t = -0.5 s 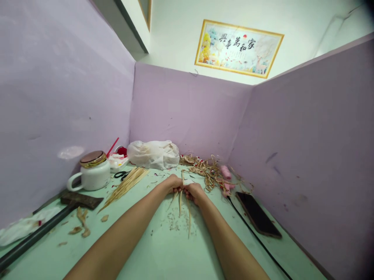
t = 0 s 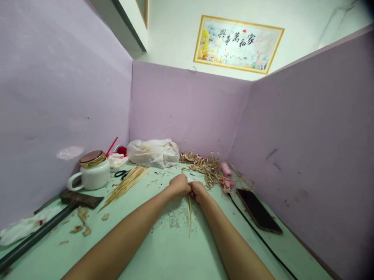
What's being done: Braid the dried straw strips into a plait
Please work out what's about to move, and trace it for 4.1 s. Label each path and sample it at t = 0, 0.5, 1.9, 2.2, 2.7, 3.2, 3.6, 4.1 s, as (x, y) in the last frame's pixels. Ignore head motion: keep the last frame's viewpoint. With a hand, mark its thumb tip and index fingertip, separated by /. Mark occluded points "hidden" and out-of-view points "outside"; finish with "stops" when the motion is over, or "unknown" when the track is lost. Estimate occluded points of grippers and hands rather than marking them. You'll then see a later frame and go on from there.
straw plait with loose ends: (189, 193) (186, 189) stops
dried straw strip: hidden hidden hidden hidden hidden hidden (143, 177) (176, 195)

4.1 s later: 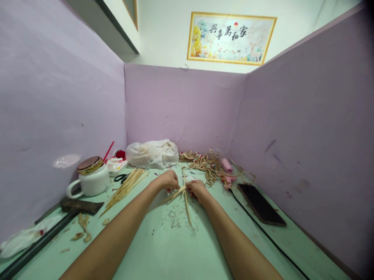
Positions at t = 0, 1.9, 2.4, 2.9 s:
dried straw strip: (176, 194) (185, 214) (198, 215) (198, 215)
left hand: (178, 190)/(178, 190) (187, 189)/(184, 187) unknown

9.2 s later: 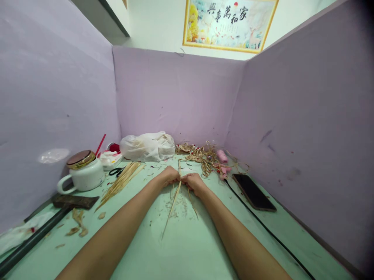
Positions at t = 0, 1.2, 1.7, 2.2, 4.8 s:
right hand: (182, 180)/(183, 182) (183, 180)/(182, 181) (185, 181)/(185, 182) (181, 184)/(182, 187) (194, 187)/(194, 192)

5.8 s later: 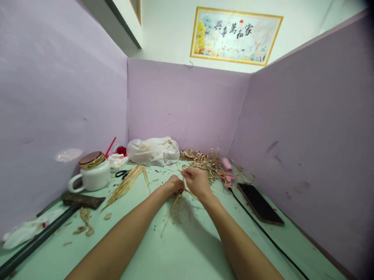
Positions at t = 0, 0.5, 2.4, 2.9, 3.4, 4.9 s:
left hand: (187, 184)/(184, 187) (185, 186)/(181, 187) (187, 195)/(189, 196) (188, 188)/(189, 189) (189, 189)/(185, 188) (187, 188)/(185, 188)
right hand: (185, 174)/(182, 176) (191, 187)/(189, 191) (186, 188)/(189, 190) (188, 188)/(190, 190) stops

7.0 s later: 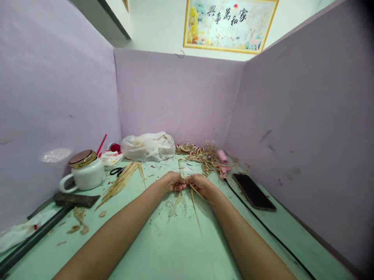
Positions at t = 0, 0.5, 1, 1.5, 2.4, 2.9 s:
right hand: (186, 181)/(188, 181) (187, 183)/(187, 182) (187, 183)/(187, 182) (187, 183)/(188, 183) (185, 187)/(184, 188) (185, 181)/(186, 182)

